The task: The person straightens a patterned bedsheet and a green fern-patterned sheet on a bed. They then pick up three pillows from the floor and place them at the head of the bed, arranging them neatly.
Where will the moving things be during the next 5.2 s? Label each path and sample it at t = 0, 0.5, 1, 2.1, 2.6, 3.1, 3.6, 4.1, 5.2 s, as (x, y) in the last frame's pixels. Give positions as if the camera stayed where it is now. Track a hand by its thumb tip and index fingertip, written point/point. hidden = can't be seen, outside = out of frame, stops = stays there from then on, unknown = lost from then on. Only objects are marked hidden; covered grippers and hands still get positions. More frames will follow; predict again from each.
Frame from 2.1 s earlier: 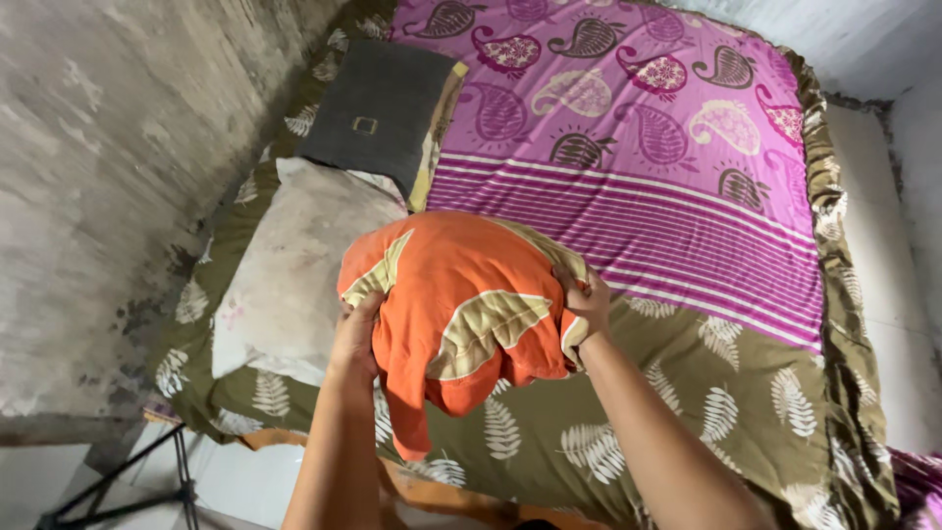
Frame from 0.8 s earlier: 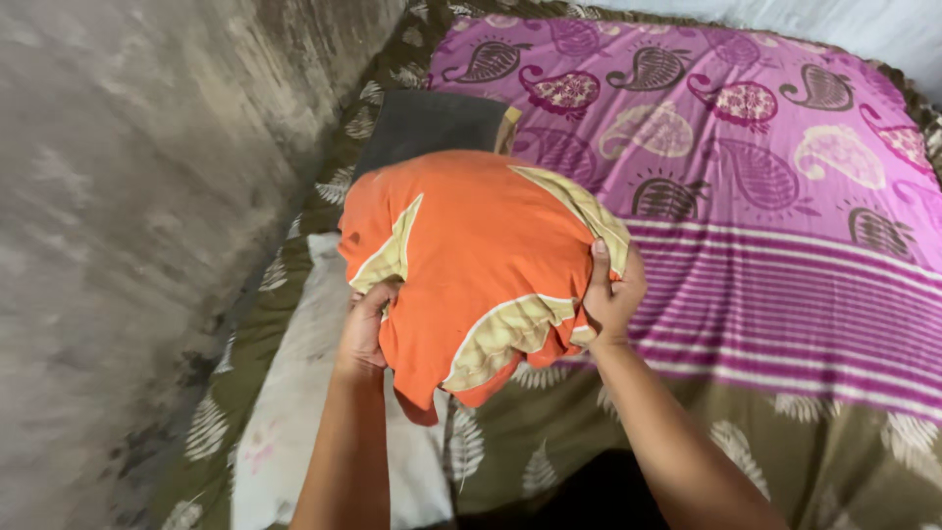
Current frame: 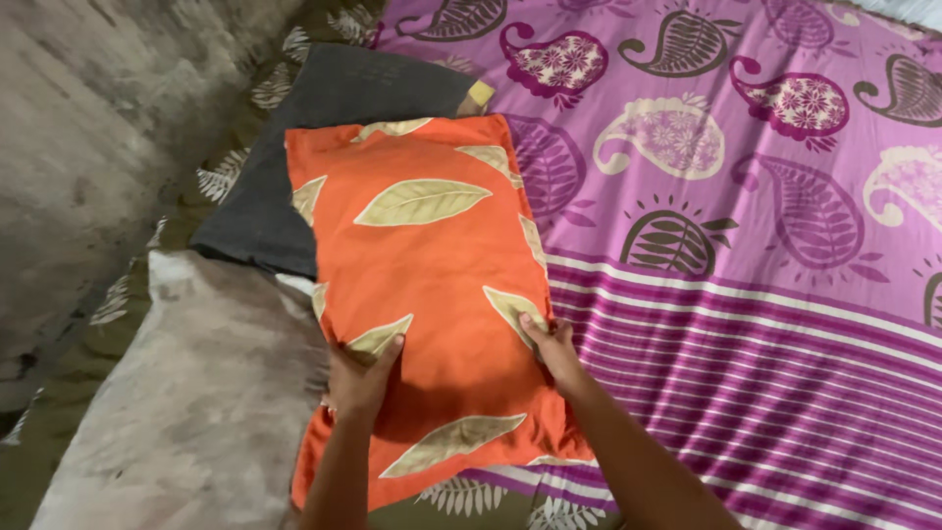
orange leaf-print pillow: (430, 294) (448, 272) (472, 302) (502, 326) (522, 327) (533, 329) stops
stained white pillow: (184, 412) (184, 412) (184, 412) (184, 412) (184, 412) (191, 448) (216, 428) (211, 450) (212, 475)
left hand: (401, 344)/(333, 337) (390, 306)/(379, 293) (366, 348)/(332, 340) (487, 351)/(456, 286) (393, 360)/(367, 360) (221, 423)/(126, 484) (89, 490)/(49, 511) (370, 353)/(360, 331) (322, 382)/(288, 341)
right hand: (525, 316)/(548, 320) (538, 303)/(533, 293) (572, 317)/(581, 338) (605, 280)/(627, 279) (492, 304)/(497, 279) (342, 317)/(357, 294) (365, 312)/(377, 295) (429, 272)/(437, 237) (422, 319)/(418, 268)

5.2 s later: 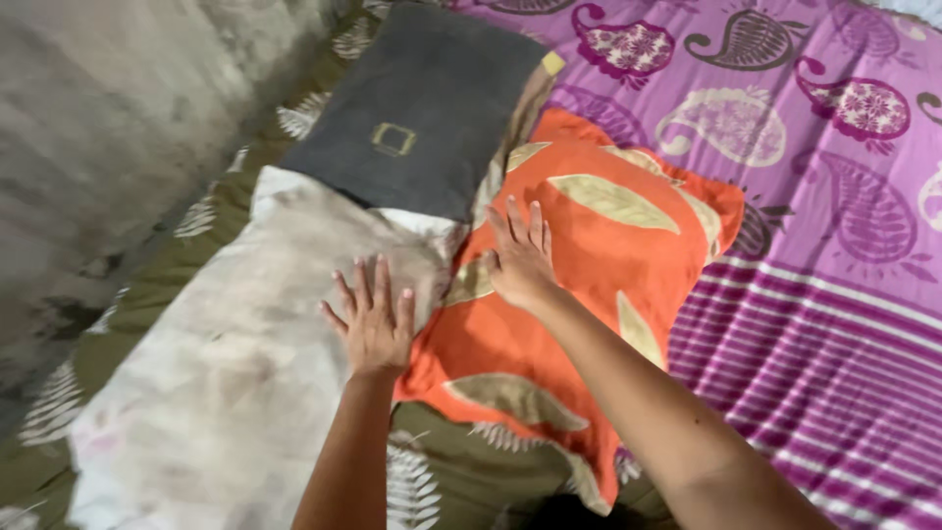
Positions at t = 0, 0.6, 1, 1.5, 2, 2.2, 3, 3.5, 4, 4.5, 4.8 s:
left hand: (407, 291)/(379, 255) outside/(54, 479) outside outside outside outside outside outside outside outside outside
right hand: (490, 253)/(491, 207) (332, 451)/(326, 372) outside/(337, 510) outside outside outside outside outside unknown

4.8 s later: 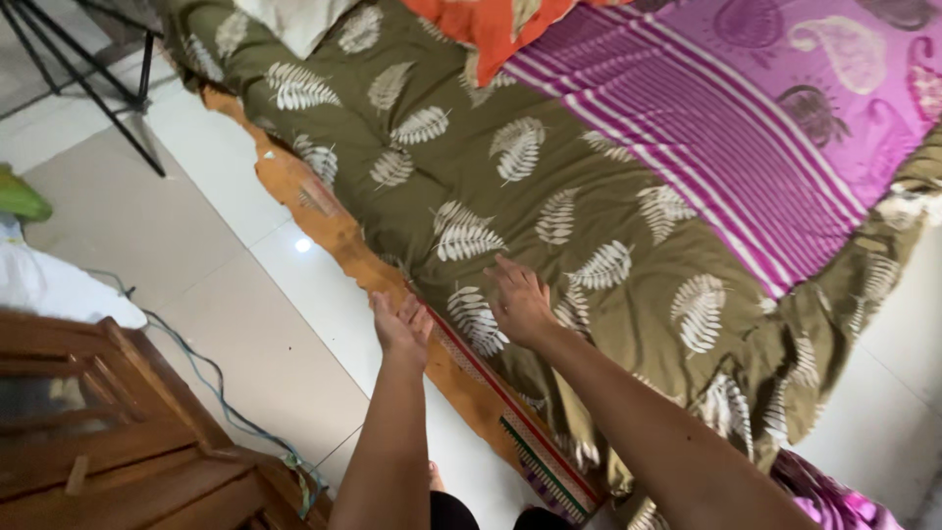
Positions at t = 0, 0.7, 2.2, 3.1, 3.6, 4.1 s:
green fern-patterned sheet: (493, 199) (504, 199) (509, 222) (546, 256) (555, 243) (559, 233)
left hand: (372, 296)/(387, 295) (392, 263)/(389, 262) (538, 314)/(540, 292) (638, 403)/(638, 398) (656, 413)/(657, 414) (676, 411)/(725, 385)
right hand: (494, 305)/(488, 271) (440, 287)/(448, 261) (555, 285)/(569, 266) (705, 386)/(728, 393) (739, 435)/(759, 441) (765, 409)/(769, 411)

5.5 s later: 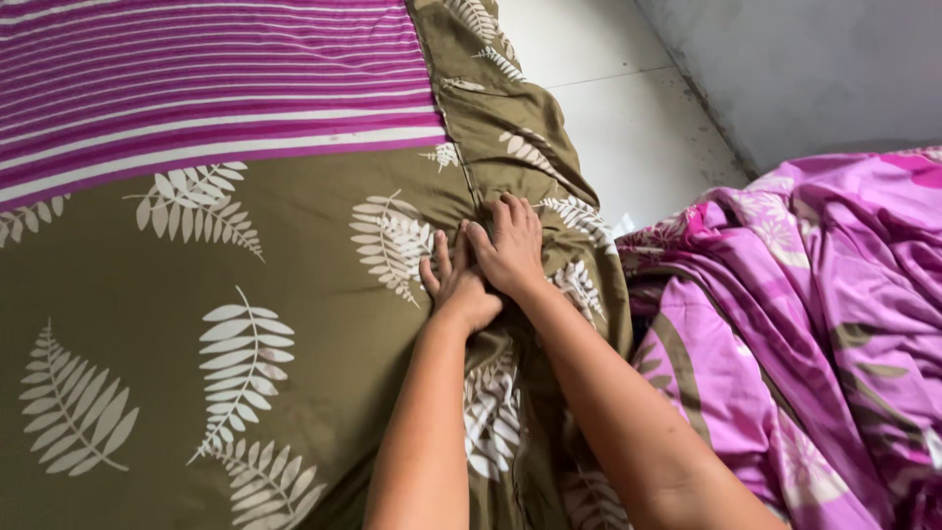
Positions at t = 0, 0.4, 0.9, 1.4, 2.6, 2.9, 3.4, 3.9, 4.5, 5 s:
green fern-patterned sheet: (235, 339) (270, 353) (270, 424) (262, 439) (137, 470) (64, 503) (114, 429) outside outside outside
left hand: (501, 290)/(478, 222) (509, 356)/(503, 299) (498, 472)/(491, 432) outside outside outside outside outside outside outside
right hand: (470, 227)/(489, 201) (492, 294)/(501, 265) (512, 466)/(509, 442) outside (130, 518)/(105, 464) outside outside outside outside outside

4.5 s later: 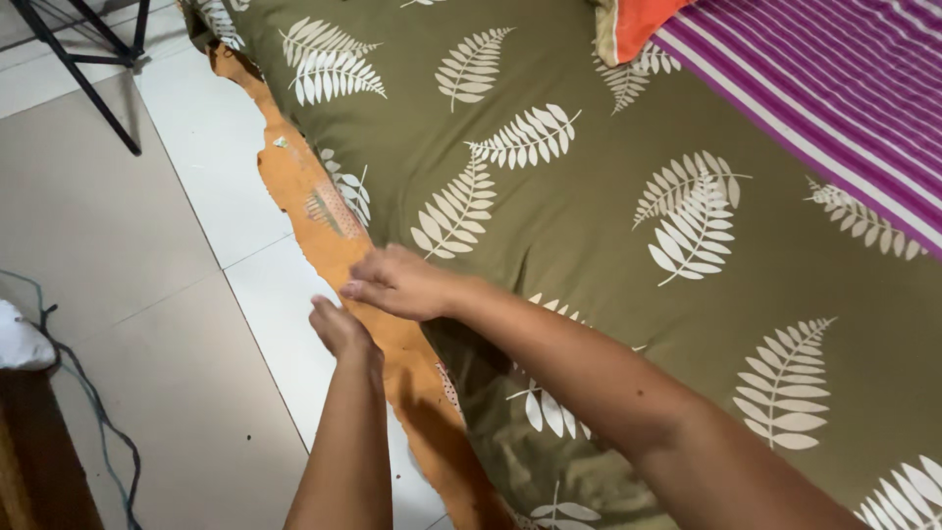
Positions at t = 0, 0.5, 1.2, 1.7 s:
green fern-patterned sheet: (618, 272) (677, 281) stops
left hand: (318, 297)/(327, 296) (490, 229)/(473, 206) (571, 181)/(560, 166) (598, 142)/(594, 141)
right hand: (364, 286)/(359, 272) (545, 299)/(545, 266) (614, 359)/(664, 298) (717, 277)/(745, 259)

